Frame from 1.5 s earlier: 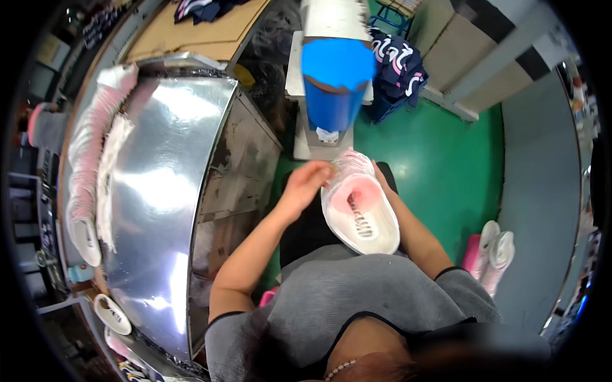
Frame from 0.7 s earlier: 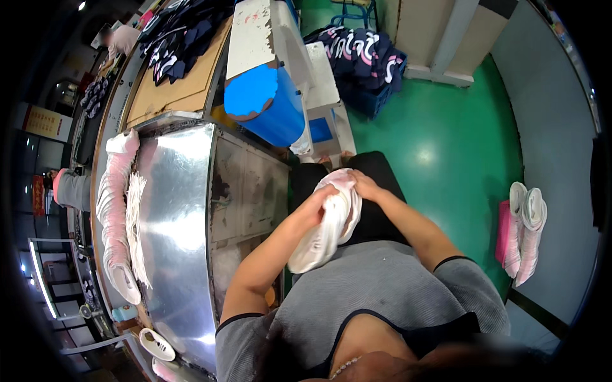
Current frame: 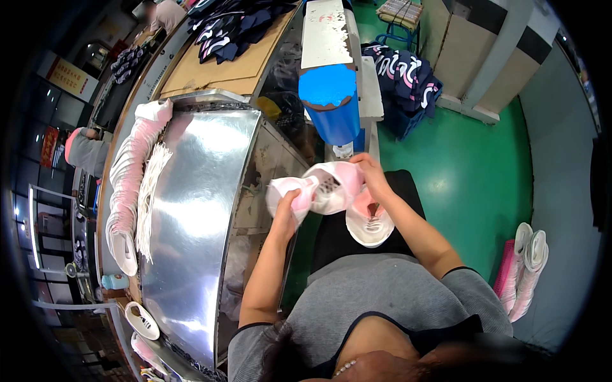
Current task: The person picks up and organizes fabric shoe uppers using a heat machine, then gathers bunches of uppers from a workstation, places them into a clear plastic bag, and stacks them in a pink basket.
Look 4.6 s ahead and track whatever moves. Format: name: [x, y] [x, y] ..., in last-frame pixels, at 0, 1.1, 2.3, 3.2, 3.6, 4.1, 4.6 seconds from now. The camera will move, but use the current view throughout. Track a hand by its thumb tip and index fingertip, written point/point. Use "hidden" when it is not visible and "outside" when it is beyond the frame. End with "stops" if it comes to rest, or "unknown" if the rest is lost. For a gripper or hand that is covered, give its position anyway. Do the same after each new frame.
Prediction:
bunch of pink and white shoe uppers: [311, 191] [279, 192] [313, 161] [187, 169] [195, 159] stops
bunch of pink and white shoe uppers: [369, 220] [369, 220] [369, 220] [370, 218] [366, 215] [334, 195] [332, 183]
left hand: [296, 188]/[307, 185] [290, 184]/[294, 181] [325, 157]/[325, 150] [206, 146]/[202, 146] [319, 200]/[326, 187] [346, 185]/[351, 179] [331, 158]/[336, 157]
right hand: [355, 159]/[349, 161] [376, 149]/[372, 157] [348, 149]/[352, 152] [369, 198]/[366, 183] [375, 190]/[378, 172] [372, 170]/[369, 165] [344, 159]/[347, 160]

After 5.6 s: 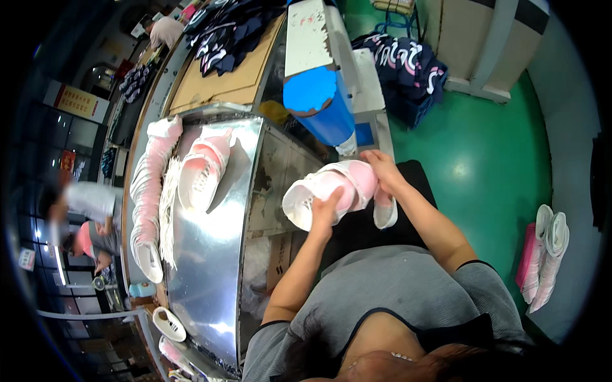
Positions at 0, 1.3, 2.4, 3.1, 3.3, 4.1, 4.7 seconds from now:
bunch of pink and white shoe uppers: [327, 195] [189, 236] [202, 186] stops
pink and white shoe upper: hidden [352, 182] [319, 161] [203, 241] [200, 218] [208, 219] [208, 219]
pink and white shoe upper: [384, 208] [384, 208] [384, 208] [401, 210] [390, 189] [323, 187] [335, 161]
left hand: [340, 189]/[339, 182] [197, 215]/[195, 212] [337, 152]/[338, 147] [210, 227]/[209, 225] [199, 185]/[201, 187] [352, 172]/[353, 168] [340, 141]/[345, 139]
right hand: [366, 151]/[361, 156] [363, 185]/[361, 172] [355, 147]/[357, 150] [395, 182]/[395, 178] [396, 159]/[397, 149] [367, 157]/[366, 157] [365, 139]/[363, 137]

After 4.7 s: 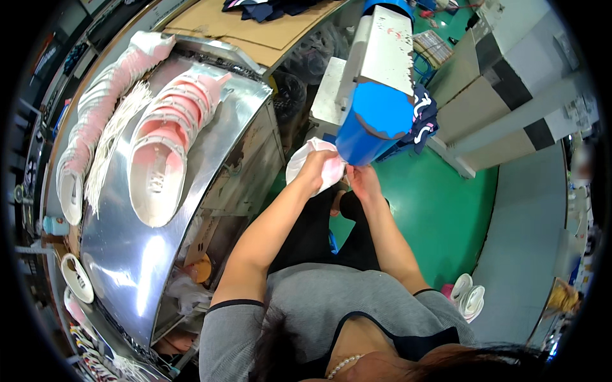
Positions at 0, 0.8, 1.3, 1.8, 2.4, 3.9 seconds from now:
bunch of pink and white shoe uppers: [167, 129] [167, 129] [167, 129] [159, 144] [547, 152] [548, 153]
pink and white shoe upper: [316, 166] [254, 251] [192, 273] [154, 181] [521, 183] [541, 165]
left hand: [335, 151]/[339, 151] [243, 243]/[245, 234] [175, 252]/[170, 246] [168, 134]/[162, 132] [549, 156]/[534, 149] [545, 152]/[543, 142]
right hand: [354, 160]/[354, 156] [317, 135]/[317, 124] [309, 159]/[307, 154] [177, 99]/[186, 96] [541, 137]/[527, 116] unknown

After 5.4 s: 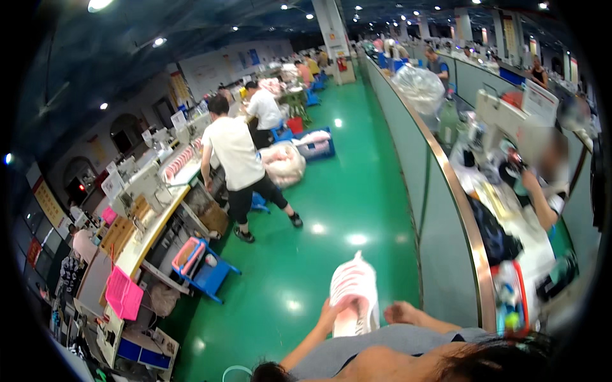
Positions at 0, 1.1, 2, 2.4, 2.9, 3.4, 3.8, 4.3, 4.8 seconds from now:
bunch of pink and white shoe uppers: [354, 296] [307, 160] [300, 131] [299, 137] [300, 139] [300, 139] hidden hidden hidden
left hand: [342, 308]/[334, 299] [305, 152]/[309, 143] [299, 125]/[304, 122] [303, 132]/[307, 129] [307, 144]/[305, 146] [355, 163]/[357, 169] [350, 181]/[351, 187] [384, 221]/[387, 224] [397, 351]/[401, 354]
right hand: [391, 301]/[383, 306] [360, 170]/[364, 172] [343, 143]/[344, 145] [327, 136]/[327, 139] [324, 141]/[325, 142] [303, 155]/[304, 156] [299, 184]/[299, 179] [342, 263]/[343, 272] [284, 314]/[281, 311]

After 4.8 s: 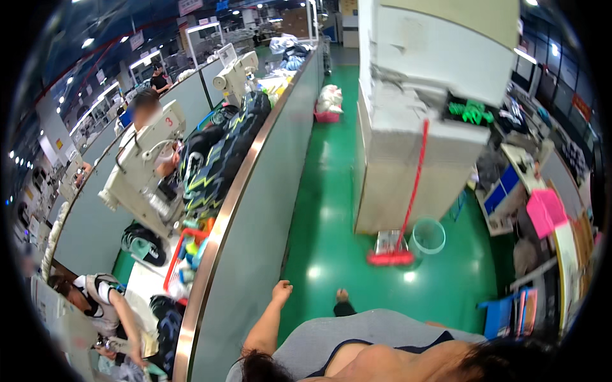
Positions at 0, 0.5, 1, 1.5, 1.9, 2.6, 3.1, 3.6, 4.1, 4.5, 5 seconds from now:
left hand: [292, 290]/[289, 287] [295, 217]/[292, 217] [327, 137]/[326, 137] [324, 120]/[324, 122] [364, 94]/[365, 95] [376, 90]/[375, 90] [400, 78]/[398, 77] [395, 76]/[392, 75] [397, 75]/[395, 76] [399, 76]/[398, 76] [425, 85]/[425, 85]
right hand: [411, 324]/[415, 327] [320, 175]/[323, 174] [344, 150]/[346, 152] [360, 112]/[362, 115] [382, 127]/[381, 127] [413, 93]/[414, 95] [434, 95]/[434, 97] [453, 98]/[458, 97] [452, 93]/[455, 95] [453, 95]/[453, 96] [448, 109]/[447, 109]

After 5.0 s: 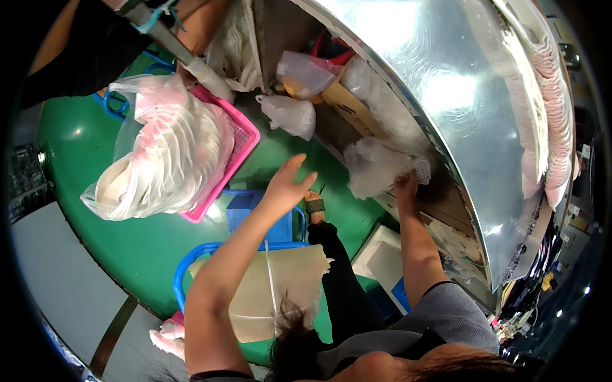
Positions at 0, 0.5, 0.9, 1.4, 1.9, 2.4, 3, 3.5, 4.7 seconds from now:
clear plastic bag: [382, 167] [368, 169] [344, 199] [322, 203] [311, 184] [290, 282] [255, 345] [246, 312] hidden
bundle of white shoelaces: hidden hidden [359, 212] [340, 197] [338, 203] [334, 291] outside [259, 345] hidden
left hand: [313, 182]/[305, 159] [337, 158]/[321, 155] [357, 199]/[361, 192] [340, 236]/[352, 231] [294, 253]/[293, 239] [299, 306]/[291, 279] outside [218, 378]/[209, 366] unknown
right hand: [413, 169]/[409, 168] [391, 200]/[383, 196] [367, 236]/[359, 231] [351, 172]/[346, 172] [358, 249]/[354, 230] [316, 352]/[295, 340] outside [280, 343]/[284, 331] unknown

